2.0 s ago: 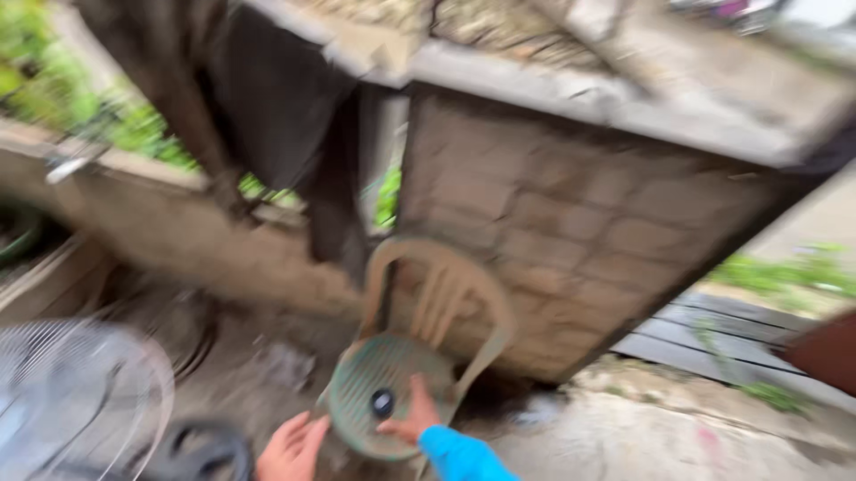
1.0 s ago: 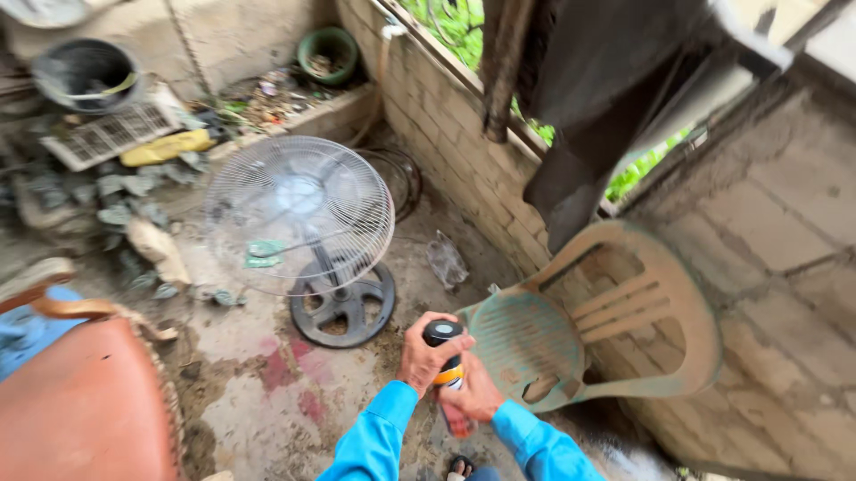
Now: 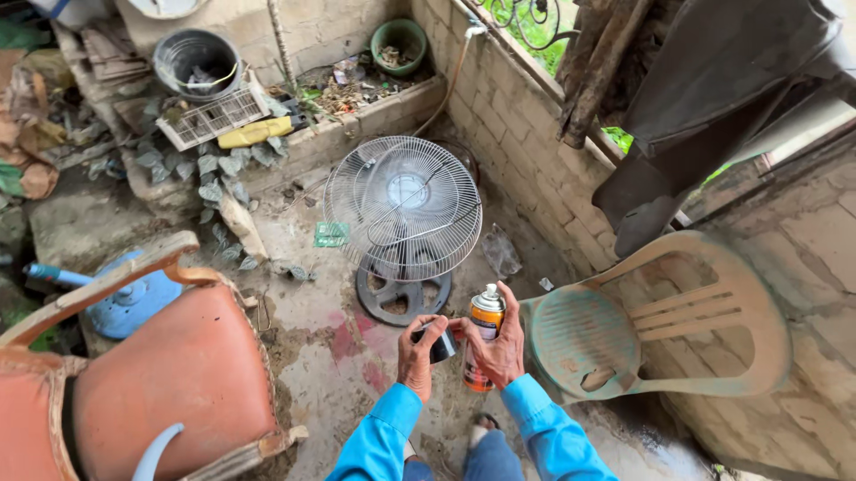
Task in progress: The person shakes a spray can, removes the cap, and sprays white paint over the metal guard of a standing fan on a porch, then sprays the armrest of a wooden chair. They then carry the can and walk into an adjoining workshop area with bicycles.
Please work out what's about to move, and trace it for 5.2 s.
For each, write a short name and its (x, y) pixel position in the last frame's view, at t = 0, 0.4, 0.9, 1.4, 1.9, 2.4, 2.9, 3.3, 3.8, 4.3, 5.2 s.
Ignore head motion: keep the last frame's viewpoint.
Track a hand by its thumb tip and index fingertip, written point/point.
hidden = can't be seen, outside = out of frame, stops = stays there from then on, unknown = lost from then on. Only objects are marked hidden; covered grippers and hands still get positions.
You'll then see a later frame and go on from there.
orange and white spray can: (483, 337) (498, 300) (495, 289) (467, 283) (480, 240) (477, 240) (483, 242) (476, 246) (492, 237) (480, 254) (469, 249)
black spray can cap: (433, 342) (442, 316) (427, 270) (402, 281) (399, 287) (401, 287) (405, 289) (407, 288) stops
left hand: (442, 313)/(444, 317) (455, 296)/(451, 297) (435, 257)/(439, 254) (421, 271)/(415, 266) (420, 279)/(412, 276) (423, 280)/(415, 276) (428, 284)/(418, 279) (429, 281)/(419, 277) (435, 284)/(426, 279) stops
right hand: (462, 323)/(496, 283) (483, 285)/(504, 241) (506, 263)/(473, 225) (455, 270)/(474, 231) (462, 242)/(473, 203) (458, 242)/(466, 205) (462, 239)/(477, 203) (458, 249)/(465, 213) (474, 233)/(488, 197) (463, 256)/(472, 218) (453, 253)/(461, 215)

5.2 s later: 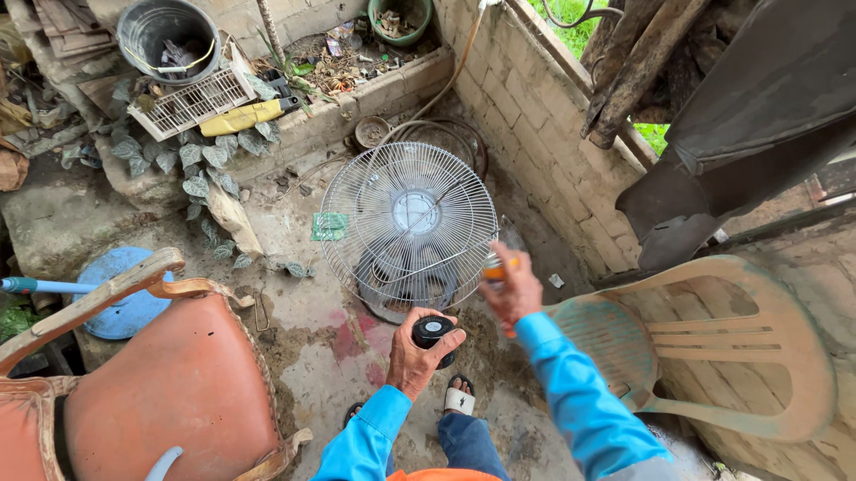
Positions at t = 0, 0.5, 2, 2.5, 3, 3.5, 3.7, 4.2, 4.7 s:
orange and white spray can: (499, 282) (492, 290) (442, 318) (416, 317) (405, 308) (401, 296) (405, 288) (414, 309) (392, 303)
black spray can cap: (433, 338) (433, 339) (400, 353) (391, 354) (383, 354) (376, 354) stops
left hand: (460, 334)/(447, 322) (459, 335)/(447, 323) (427, 347)/(412, 334) (417, 348)/(404, 335) (409, 347)/(395, 334) (402, 345)/(389, 333) stops
right hand: (478, 281)/(490, 238) (472, 284)/(486, 244) (424, 310)/(440, 271) (399, 317)/(410, 272) (383, 311)/(390, 264) (379, 303)/(375, 255) (384, 289)/(383, 241) (395, 318)/(390, 270) (375, 312)/(368, 266)

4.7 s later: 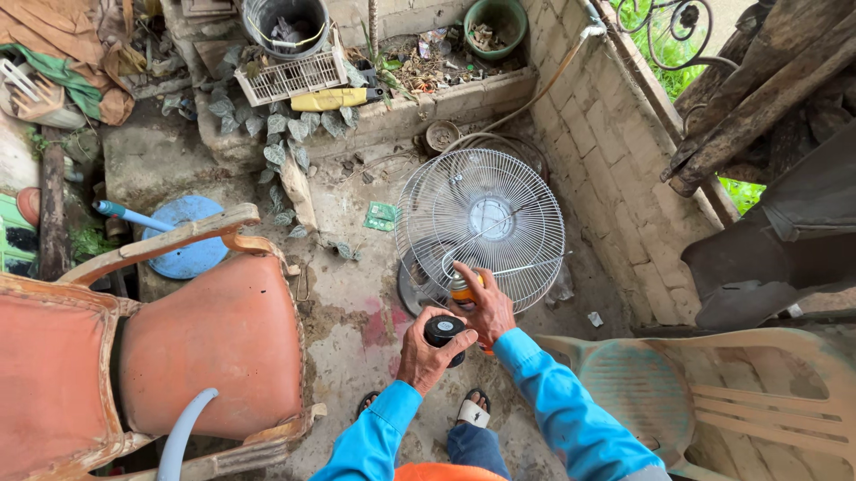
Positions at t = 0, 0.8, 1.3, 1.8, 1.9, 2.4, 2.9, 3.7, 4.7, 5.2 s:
orange and white spray can: (465, 297) (498, 269) (549, 247) (535, 252) (526, 267) (554, 232) (549, 250) (525, 254) (506, 326) (520, 358)
black spray can cap: (444, 337) (456, 328) (461, 325) (457, 325) (456, 325) (459, 325) (464, 320) (457, 324) (458, 326) (475, 335)
left hand: (473, 335)/(457, 321) (483, 324)/(467, 312) (489, 323)/(473, 312) (484, 323)/(469, 312) (483, 322)/(468, 311) (487, 324)/(471, 311) (491, 319)/(476, 307) (484, 323)/(469, 310) (490, 326)/(470, 310) (493, 315)/(475, 302)
right hand: (446, 302)/(451, 258) (477, 269)/(490, 226) (529, 232)/(561, 195) (512, 238)/(538, 195) (505, 252)/(527, 208) (535, 218)/(566, 179) (529, 238)/(560, 200) (503, 247)/(522, 205) (486, 322)/(525, 277) (502, 363)/(539, 310)

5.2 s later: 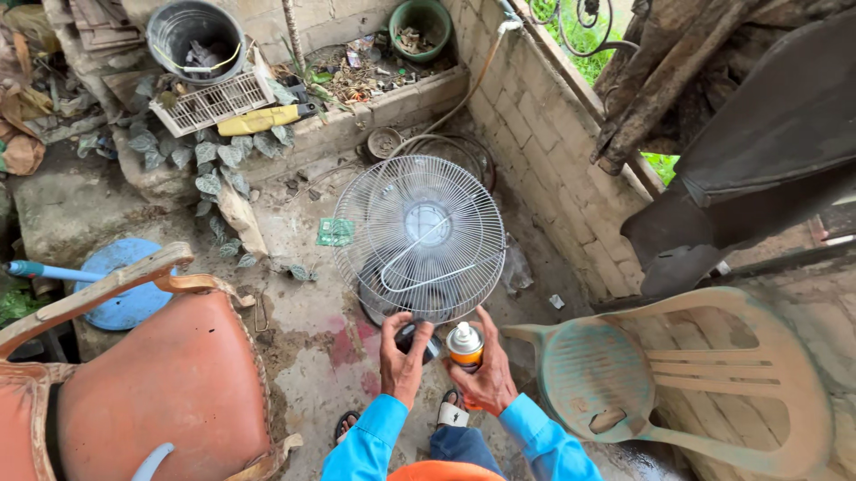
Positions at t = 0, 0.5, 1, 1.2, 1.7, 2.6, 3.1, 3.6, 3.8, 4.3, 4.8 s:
orange and white spray can: (465, 357) (497, 344) (535, 288) (526, 279) (526, 281) (520, 278) (503, 323) (489, 233) (475, 231) (420, 319) (431, 336)
black spray can cap: (416, 342) (434, 333) (447, 334) (446, 333) (447, 334) (448, 334) (447, 333) (403, 329) (385, 320) (379, 289) (418, 308)
left hand: (429, 319)/(413, 309) (437, 314)/(421, 299) (460, 321)/(438, 301) (457, 321)/(437, 302) (458, 323)/(438, 305) (462, 323)/(442, 306) (456, 319)/(440, 305) (409, 316)/(399, 301) (392, 307)/(385, 294) (379, 277)/(375, 263) (434, 306)/(420, 286)
right hand: (449, 365)/(478, 306) (479, 341)/(508, 296) (515, 284)/(531, 246) (506, 280)/(517, 241) (506, 280)/(523, 240) (501, 282)/(511, 241) (484, 324)/(493, 282) (468, 224)/(488, 183) (454, 228)/(470, 185) (407, 334)/(432, 270) (412, 358)/(445, 277)

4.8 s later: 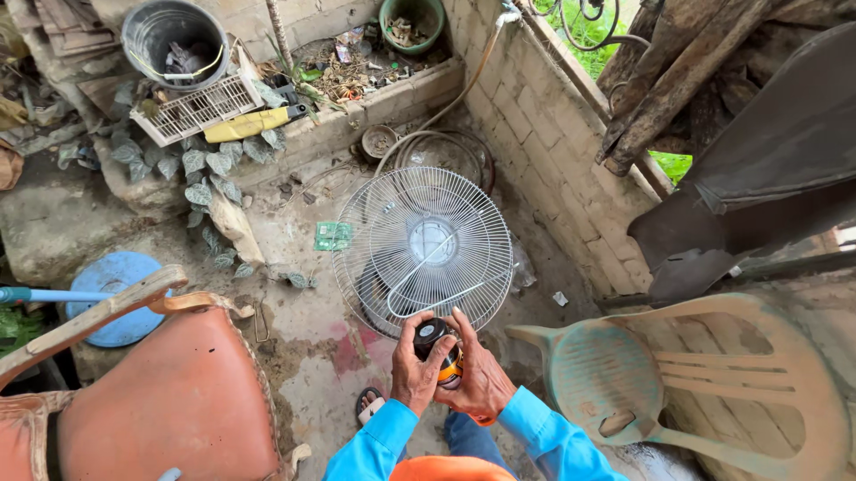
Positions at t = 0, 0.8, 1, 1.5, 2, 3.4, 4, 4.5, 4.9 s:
orange and white spray can: (449, 370) (483, 366) (481, 365) (466, 353) (456, 360) (427, 393) stops
black spray can cap: (433, 341) (453, 342) (452, 341) (439, 332) (423, 337) (390, 362) (393, 361) stops
left hand: (451, 339)/(433, 315) (465, 337)/(450, 314) (467, 337)/(446, 313) (471, 345)/(448, 326) (457, 349)/(442, 339) (427, 370)/(404, 359) (430, 370)/(409, 357) stops
right hand: (430, 394)/(461, 307) (472, 387)/(472, 299) (466, 385)/(471, 297) (455, 378)/(473, 294) (457, 381)/(475, 306) (510, 264)/(507, 260) (507, 262)/(504, 259) stops

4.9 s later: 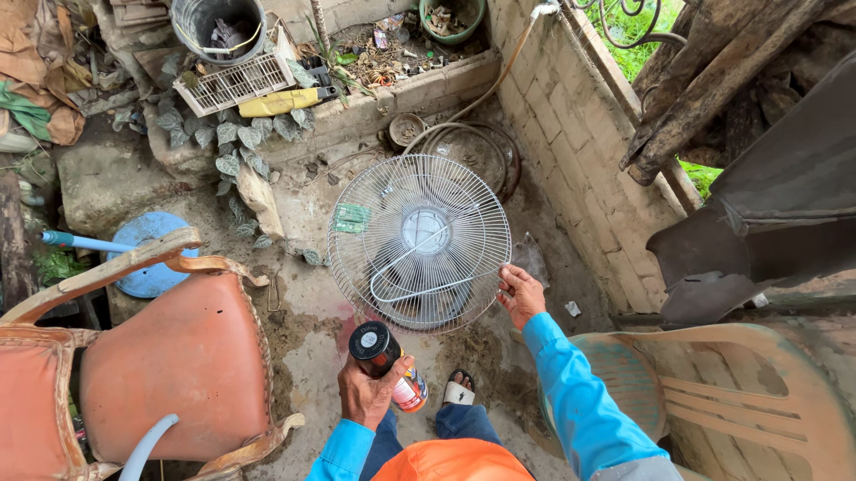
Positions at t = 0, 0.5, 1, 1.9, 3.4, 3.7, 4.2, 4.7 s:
orange and white spray can: (403, 382) (401, 385) (398, 387) (390, 388) (339, 388) (332, 390) (339, 383) (370, 367)
black spray can cap: (374, 347) (373, 350) (368, 353) (361, 353) (311, 355) (304, 356) (310, 351) (351, 330)
U-shaped metal rod: (417, 271) (417, 271) (417, 273) (414, 265) (410, 229) (395, 212) (405, 221) (419, 253)
left hand: (408, 360)/(390, 348) (406, 363)/(389, 351) (402, 364)/(384, 352) (394, 365)/(377, 352) (344, 364)/(328, 347) (338, 364)/(320, 347) (344, 361)/(323, 339) (389, 348)/(378, 332)
right hand: (500, 258)/(498, 255) (500, 257)/(496, 254) (500, 256)/(499, 254) (485, 231)/(483, 235) (349, 191)/(362, 182) (337, 200)/(347, 198) (340, 210)/(347, 211) (375, 390)/(364, 322)

